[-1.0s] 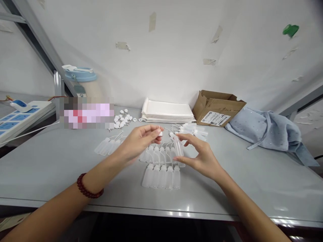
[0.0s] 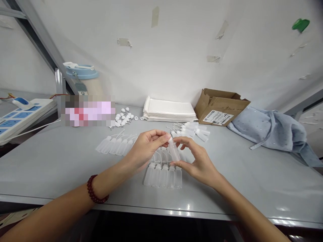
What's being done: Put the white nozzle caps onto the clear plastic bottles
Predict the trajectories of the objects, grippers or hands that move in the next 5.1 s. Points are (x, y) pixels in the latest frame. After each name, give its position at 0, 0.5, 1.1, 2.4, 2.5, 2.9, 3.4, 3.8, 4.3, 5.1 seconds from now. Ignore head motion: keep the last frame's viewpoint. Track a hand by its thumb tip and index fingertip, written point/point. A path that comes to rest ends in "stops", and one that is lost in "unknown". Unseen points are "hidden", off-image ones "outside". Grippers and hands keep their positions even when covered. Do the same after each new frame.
clear plastic bottle: (174, 151) (173, 150) (177, 146) (179, 150) (180, 149) (180, 146) (164, 130) (175, 145) (177, 146) (183, 154)
white nozzle cap: (169, 137) (170, 139) (170, 139) (175, 148) (176, 148) (175, 142) (159, 128) (170, 142) (173, 144) (179, 154)
left hand: (172, 135)/(171, 139) (173, 137)/(170, 140) (172, 136)/(169, 137) (175, 150)/(178, 150) (175, 150)/(179, 150) (176, 144)/(175, 146) (160, 125)/(160, 131) (172, 140)/(166, 151) (175, 144)/(172, 152) (178, 157)/(173, 158)
right hand: (170, 162)/(173, 142) (172, 159)/(172, 145) (177, 152)/(172, 140) (180, 150)/(174, 148) (180, 148)/(174, 149) (177, 146)/(176, 144) (159, 126)/(166, 134) (172, 146)/(170, 145) (177, 142)/(176, 149) (173, 143)/(186, 154)

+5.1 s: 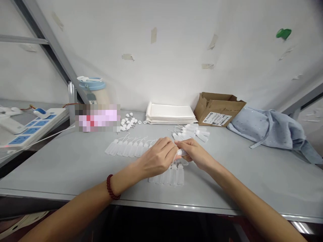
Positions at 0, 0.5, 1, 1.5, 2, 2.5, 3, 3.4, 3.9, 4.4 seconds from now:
clear plastic bottle: (183, 153) (194, 129) (190, 131) hidden hidden hidden hidden hidden hidden hidden
clear plastic bottle: hidden (184, 158) (184, 158) (184, 158) (184, 158) (194, 143) (182, 142) (182, 142) (183, 148) (183, 148)
white nozzle cap: (145, 122) (147, 122) (150, 121) (154, 121) (159, 126) (161, 128) (174, 135) (175, 136) (176, 141) (177, 141)
left hand: (178, 156)/(174, 157) (144, 123)/(145, 124) unknown
right hand: (173, 143)/(186, 152) (193, 123)/(196, 132) (186, 132)/(191, 132) (187, 143)/(189, 141) (188, 169)/(180, 152) (197, 152)/(190, 139) (186, 152)/(179, 135) (179, 141)/(179, 142) (179, 138)/(180, 149) (181, 137)/(178, 148)

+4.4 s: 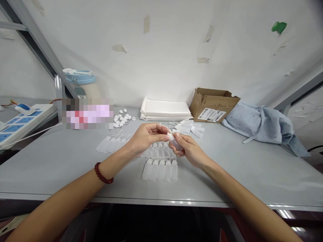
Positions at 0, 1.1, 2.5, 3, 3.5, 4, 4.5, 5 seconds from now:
left hand: (171, 138)/(169, 133) (172, 141)/(173, 140) (172, 143)/(172, 144) (173, 144)/(172, 146) (171, 138)/(168, 142) (170, 139)/(167, 139) (171, 138)/(167, 148) (170, 137)/(166, 150)
right hand: (174, 132)/(171, 144) (171, 137)/(176, 145) (170, 138)/(175, 147) (173, 135)/(178, 146) (173, 137)/(172, 143) (173, 136)/(172, 145) (173, 138)/(172, 146) (175, 137)/(177, 148)

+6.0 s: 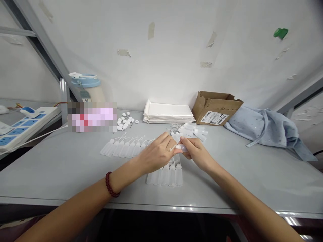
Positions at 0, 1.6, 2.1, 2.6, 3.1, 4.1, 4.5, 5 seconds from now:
clear plastic bottle: (179, 175) (179, 175) (178, 176) (182, 174) (176, 163) (177, 159) (177, 153) (180, 148)
white nozzle cap: (137, 121) hidden hidden (154, 124) (171, 152) (171, 147) stops
right hand: (179, 136)/(184, 151) (178, 162)/(180, 161) (175, 187)/(183, 172) (183, 186)/(183, 168) (180, 176)/(171, 153) (183, 170)/(169, 149) (183, 163)/(169, 147) (179, 153)/(172, 144)

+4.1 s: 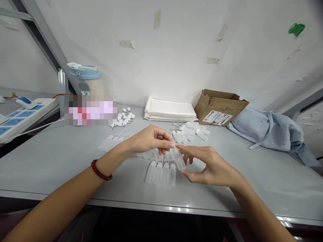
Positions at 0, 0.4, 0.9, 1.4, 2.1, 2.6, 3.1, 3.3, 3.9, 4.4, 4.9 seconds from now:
clear plastic bottle: (179, 159) (179, 152) (182, 148) (182, 146) (183, 145) (183, 143) (183, 146) (186, 149) (183, 152) (181, 150) (182, 147)
white nozzle cap: (174, 145) (174, 143) (174, 143) (174, 143) (177, 143) (178, 142) (178, 144) (180, 148) (179, 152) (178, 148) (178, 145)
left hand: (176, 147)/(174, 148) (176, 144)/(173, 144) (177, 144)/(172, 146) (177, 147)/(175, 144) (179, 141)/(179, 141) (179, 141)/(179, 142) (181, 142)/(174, 153) (182, 148)/(179, 153) (180, 153)/(172, 159) (179, 150)/(174, 154) (181, 144)/(176, 153)
right hand: (185, 170)/(171, 147) (185, 163)/(171, 145) (181, 152)/(173, 143) (180, 145)/(176, 151) (182, 140)/(183, 152) (179, 140)/(183, 152) (180, 141)/(186, 154) (182, 141)/(188, 154) (179, 145)/(191, 158) (180, 144)/(185, 161) (180, 139)/(186, 154)

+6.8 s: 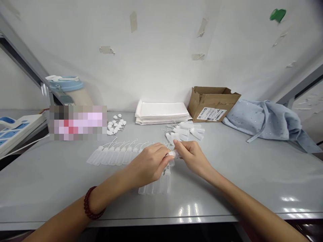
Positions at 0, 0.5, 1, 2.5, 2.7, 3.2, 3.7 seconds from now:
clear plastic bottle: (176, 154) (173, 151) (182, 140) hidden hidden hidden hidden
clear plastic bottle: (167, 183) (167, 183) (167, 183) (167, 183) (167, 183) (167, 182) (176, 173)
white nozzle cap: (172, 154) (169, 151) (176, 137) hidden hidden hidden hidden
white nozzle cap: hidden hidden hidden hidden hidden (107, 137) (123, 127)
left hand: (171, 156)/(168, 164) (171, 150)/(164, 163) (158, 137)/(158, 139) (112, 141)/(104, 140) (113, 139)/(104, 140) (112, 141)/(104, 140) (127, 129)/(124, 133)
right hand: (174, 140)/(187, 155) (169, 144)/(182, 157) (178, 132)/(183, 147) (178, 152)/(175, 155) (174, 175)/(170, 172) (167, 195)/(170, 174) (178, 185)/(172, 163)

